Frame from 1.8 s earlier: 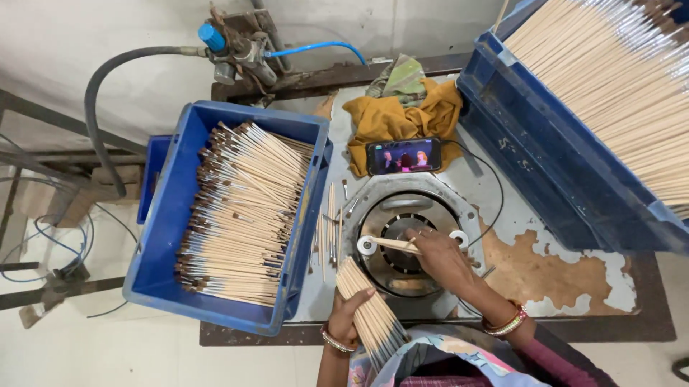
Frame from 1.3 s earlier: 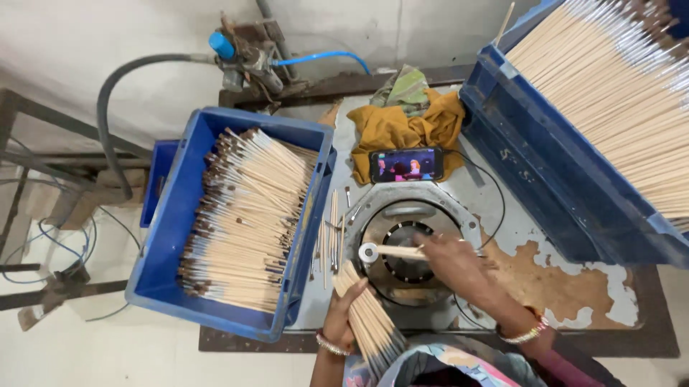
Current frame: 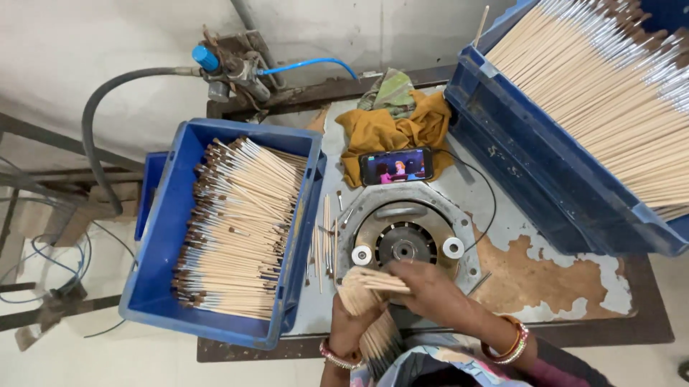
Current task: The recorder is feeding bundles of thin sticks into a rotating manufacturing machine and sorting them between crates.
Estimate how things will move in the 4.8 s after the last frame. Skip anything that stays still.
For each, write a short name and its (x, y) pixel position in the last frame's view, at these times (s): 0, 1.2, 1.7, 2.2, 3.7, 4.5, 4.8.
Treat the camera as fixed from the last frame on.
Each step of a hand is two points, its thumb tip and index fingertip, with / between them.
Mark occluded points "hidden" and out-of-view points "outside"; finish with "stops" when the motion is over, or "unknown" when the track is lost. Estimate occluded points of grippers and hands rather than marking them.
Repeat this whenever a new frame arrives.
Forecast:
small bunch of wooden paintbrushes: (407, 288) (427, 264) (399, 295) (421, 263) (430, 283) (419, 294) (420, 255)
left hand: (386, 311)/(375, 287) (368, 299)/(368, 293) (390, 311)/(383, 289) (367, 307)/(364, 299) (386, 305)/(377, 286) (387, 309)/(380, 282) (362, 302)/(362, 295)
right hand: (399, 295)/(393, 272) (425, 261)/(417, 247) (397, 301)/(393, 283) (415, 260)/(407, 246) (422, 287)/(411, 272) (413, 299)/(408, 281) (419, 260)/(408, 238)

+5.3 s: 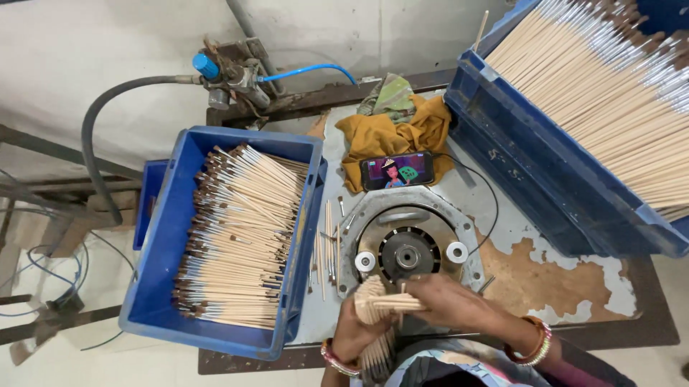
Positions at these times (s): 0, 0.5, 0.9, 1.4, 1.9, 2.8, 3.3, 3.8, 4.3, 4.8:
large bundle of wooden paintbrushes: (375, 329) (366, 334) (374, 328) (367, 332) (370, 330) (369, 332) (375, 325) (367, 341) (368, 324) (366, 336)
small bunch of wooden paintbrushes: (417, 303) (422, 262) (433, 291) (425, 265) (431, 265) (432, 260) (409, 301) (428, 270) (439, 278) (425, 268)
left hand: (390, 318)/(383, 292) (368, 315)/(365, 305) (388, 312)/(378, 288) (372, 315)/(369, 304) (370, 306)/(366, 295) (360, 300)/(363, 294) (390, 313)/(387, 293) (367, 320)/(366, 310) (381, 311)/(373, 292) (373, 318)/(366, 306)
right hand: (403, 310)/(403, 293) (416, 266)/(408, 253) (419, 295)/(414, 281) (416, 269)/(407, 249) (429, 264)/(416, 245) (421, 263)/(414, 248) (403, 306)/(398, 290) (418, 269)/(408, 248) (421, 295)/(417, 273) (413, 277)/(408, 255)

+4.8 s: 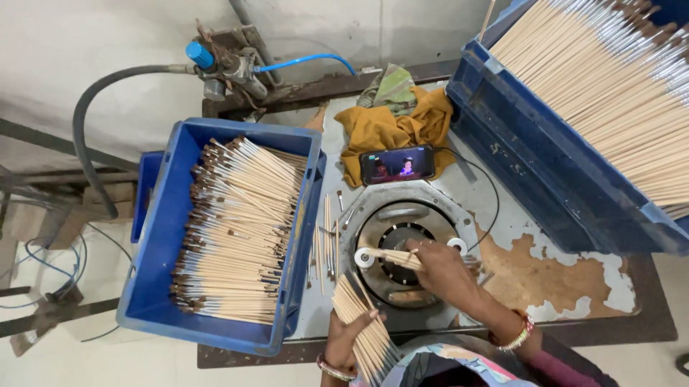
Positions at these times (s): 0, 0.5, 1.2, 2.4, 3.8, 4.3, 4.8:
large bundle of wooden paintbrushes: (364, 329) (370, 325) (373, 316) (382, 322) (375, 323) (369, 317) (368, 331)
small bunch of wooden paintbrushes: (424, 262) (435, 263) (428, 266) (420, 275) (438, 300) (524, 261) (624, 107)
left hand: (371, 311)/(364, 300) (368, 297)/(368, 290) (381, 305)/(374, 290) (397, 314)/(384, 296) (380, 304)/(375, 293) (374, 302)/(370, 290) (372, 313)/(367, 302)
right hand: (412, 271)/(407, 249) (424, 262)/(415, 244) (403, 273)/(410, 272) (398, 277)/(403, 273) (418, 313)/(422, 310) (516, 272)/(502, 242) (571, 151)/(569, 109)

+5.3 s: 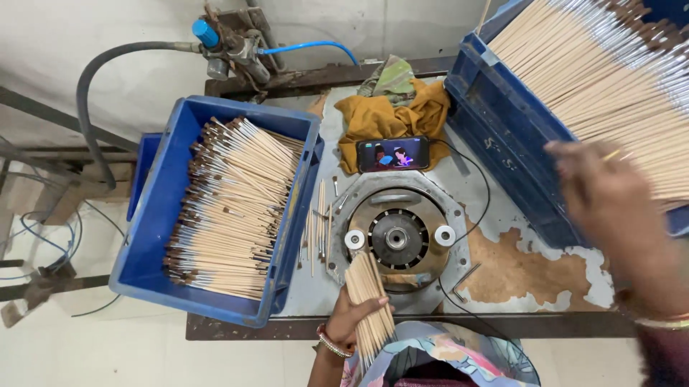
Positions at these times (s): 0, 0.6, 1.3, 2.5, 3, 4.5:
large bundle of wooden paintbrushes: (370, 306) (355, 311) (365, 307) (351, 315) (363, 309) (355, 312)
small bunch of wooden paintbrushes: (603, 159) (451, 240) (388, 279) (414, 240) (394, 281) (415, 252)
left hand: (382, 299)/(376, 280) (350, 285)/(354, 282) (379, 305)/(374, 280) (346, 288)/(348, 284) (376, 303)/(372, 281) (365, 303)/(362, 291)
right hand: (557, 180)/(548, 157) (459, 234)/(455, 233) (386, 280)/(389, 270) (415, 244)/(408, 227) (397, 284)/(394, 271) (403, 255)/(397, 244)

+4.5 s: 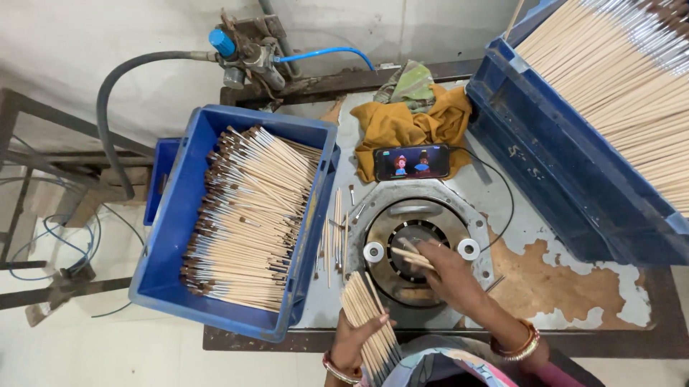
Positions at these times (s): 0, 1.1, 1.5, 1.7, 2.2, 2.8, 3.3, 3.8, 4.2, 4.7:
small bunch of wooden paintbrushes: (433, 266) (442, 276) (429, 260) (423, 276) (429, 255) (457, 260) (428, 263) (432, 254) (419, 280) (429, 259)
left hand: (381, 318)/(378, 305) (387, 309)/(382, 290) (372, 313)/(371, 303) (385, 319)/(377, 297) (372, 310)/(370, 305) (383, 307)/(379, 298) (381, 312)/(374, 299) (365, 297)/(367, 291) (390, 319)/(382, 298) (373, 308)/(369, 301)
right hand: (420, 268)/(414, 258) (433, 291)/(424, 277) (430, 258)/(418, 243) (414, 278)/(407, 265) (432, 259)/(422, 241) (432, 278)/(426, 265) (421, 263)/(411, 248) (429, 255)/(421, 241) (411, 282)/(406, 265) (430, 259)/(421, 244)

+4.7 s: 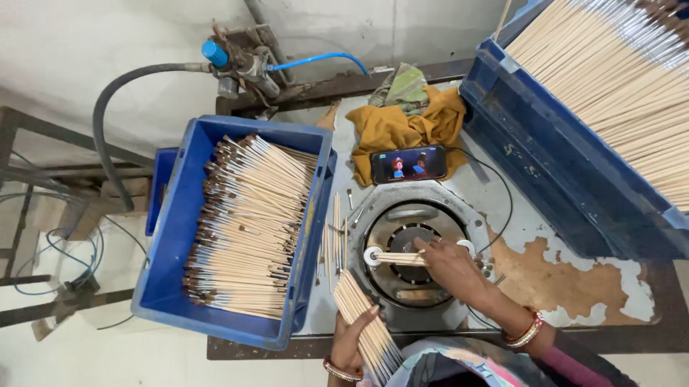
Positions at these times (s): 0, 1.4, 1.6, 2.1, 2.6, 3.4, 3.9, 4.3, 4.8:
large bundle of wooden paintbrushes: (367, 327) (377, 313) (378, 322) (383, 326) (371, 327) (367, 325) (373, 315) (371, 324) (373, 313)
small bunch of wooden paintbrushes: (430, 260) (453, 263) (437, 258) (418, 305) (430, 265) (433, 261) (449, 270) (433, 261) (447, 256)
left hand: (375, 312)/(371, 304) (389, 307)/(386, 295) (371, 302)/(375, 298) (397, 323)/(391, 298) (376, 312)/(375, 306) (377, 311)/(374, 306) (386, 305)/(383, 293) (379, 314)/(377, 306) (381, 299)/(380, 293)
right hand: (431, 260)/(420, 245) (435, 286)/(425, 270) (432, 259)/(419, 241) (409, 303)/(403, 287) (425, 258)/(415, 248) (427, 263)/(419, 244) (435, 289)/(422, 272) (427, 259)/(418, 244) (436, 268)/(426, 250)

